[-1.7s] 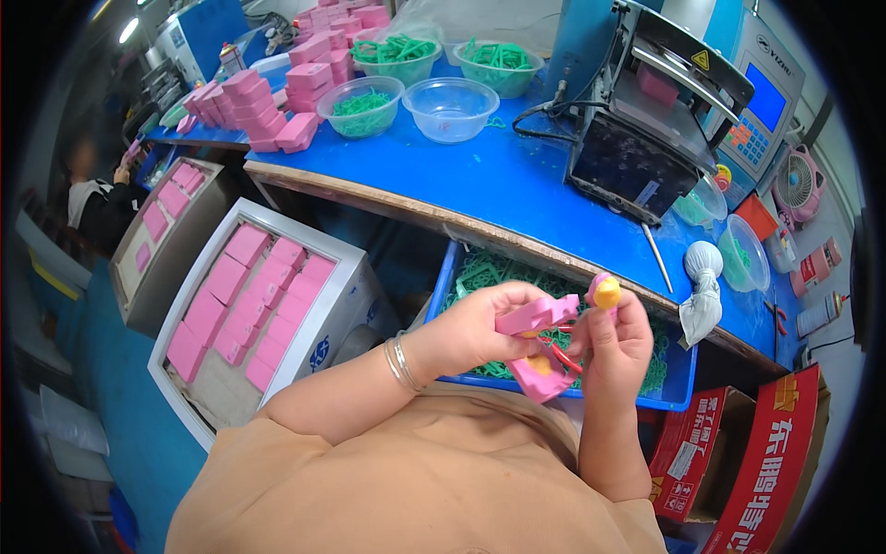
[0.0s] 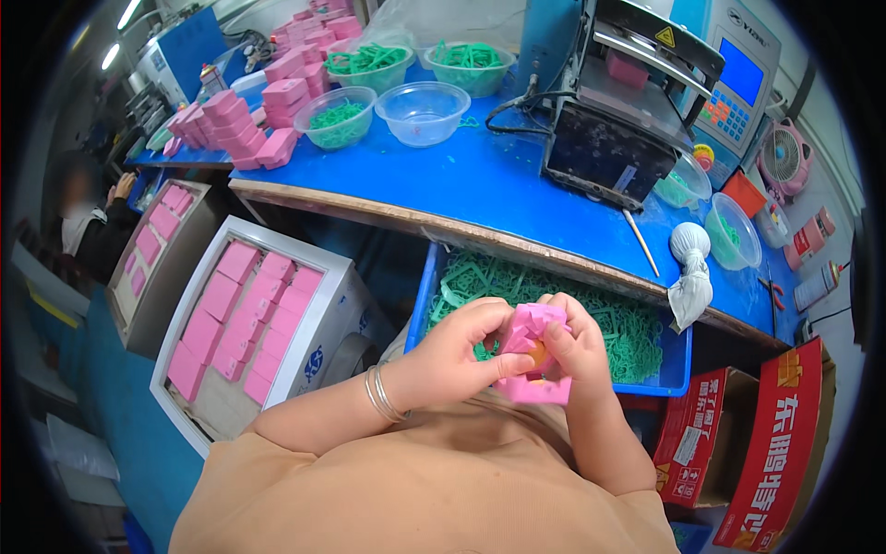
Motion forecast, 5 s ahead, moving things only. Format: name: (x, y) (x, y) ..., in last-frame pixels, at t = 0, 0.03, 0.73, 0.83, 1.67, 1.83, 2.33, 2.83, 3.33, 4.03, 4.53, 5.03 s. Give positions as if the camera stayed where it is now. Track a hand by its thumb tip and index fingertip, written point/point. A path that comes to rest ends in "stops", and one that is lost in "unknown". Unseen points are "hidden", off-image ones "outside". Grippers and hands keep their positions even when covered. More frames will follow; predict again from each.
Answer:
pink silicone mold block: (534, 355) (534, 357) (505, 371) (505, 372) (508, 344) (514, 350) (517, 340) (516, 340) (506, 327) (525, 346) (515, 339) (409, 266)
small yellow and pink mold insert: (537, 352) (537, 352) (503, 354) (503, 353) (509, 342) (514, 345) (513, 342) (516, 344) hidden hidden hidden hidden
left hand: (521, 363)/(525, 329) (521, 363)/(525, 329) (504, 325)/(512, 325) (503, 322)/(515, 323) (510, 340)/(515, 319) (511, 345)/(510, 323) (508, 336)/(518, 312) (506, 333)/(520, 304) (509, 339)/(518, 295) (522, 387)/(532, 299) (504, 357)/(521, 287) (391, 250)/(423, 257)
right hand: (542, 325)/(540, 324) (544, 327)/(542, 324) (490, 386)/(485, 365) (488, 386)/(485, 366) (517, 346)/(532, 317) (522, 341)/(528, 318) (523, 334)/(528, 316) (524, 335)/(530, 311) (521, 340)/(537, 319) (557, 304)/(514, 301) (522, 319)/(508, 287) (676, 138)/(643, 143)

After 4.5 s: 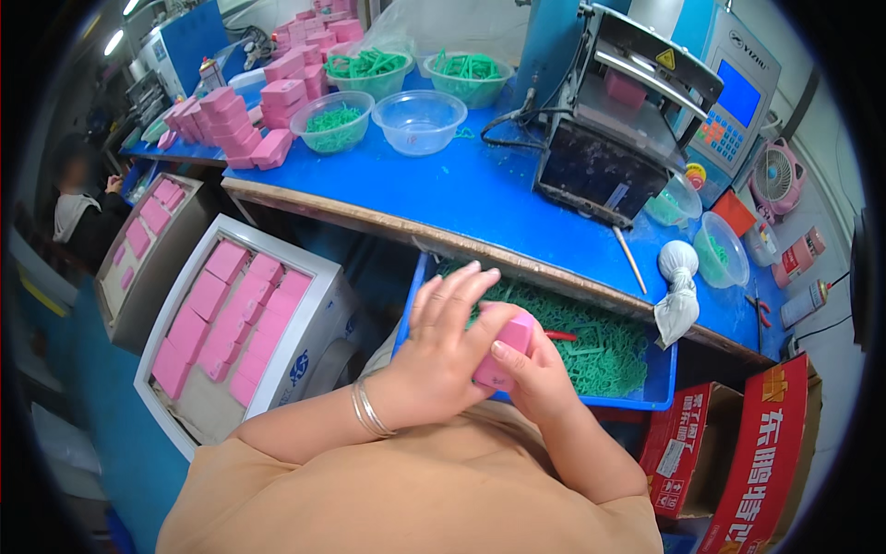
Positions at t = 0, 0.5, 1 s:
pink silicone mold block: (504, 352) (400, 275) (471, 244)
pink silicone mold block: (623, 89) (634, 95) (586, 248)
flat metal plate: (623, 120) (631, 126) (560, 292)
left hand: (492, 369)/(512, 301) (383, 258)/(415, 267) (498, 304)/(457, 173)
right hand: (512, 332)/(498, 299) (672, 157)/(638, 161) (599, 334)/(557, 291)

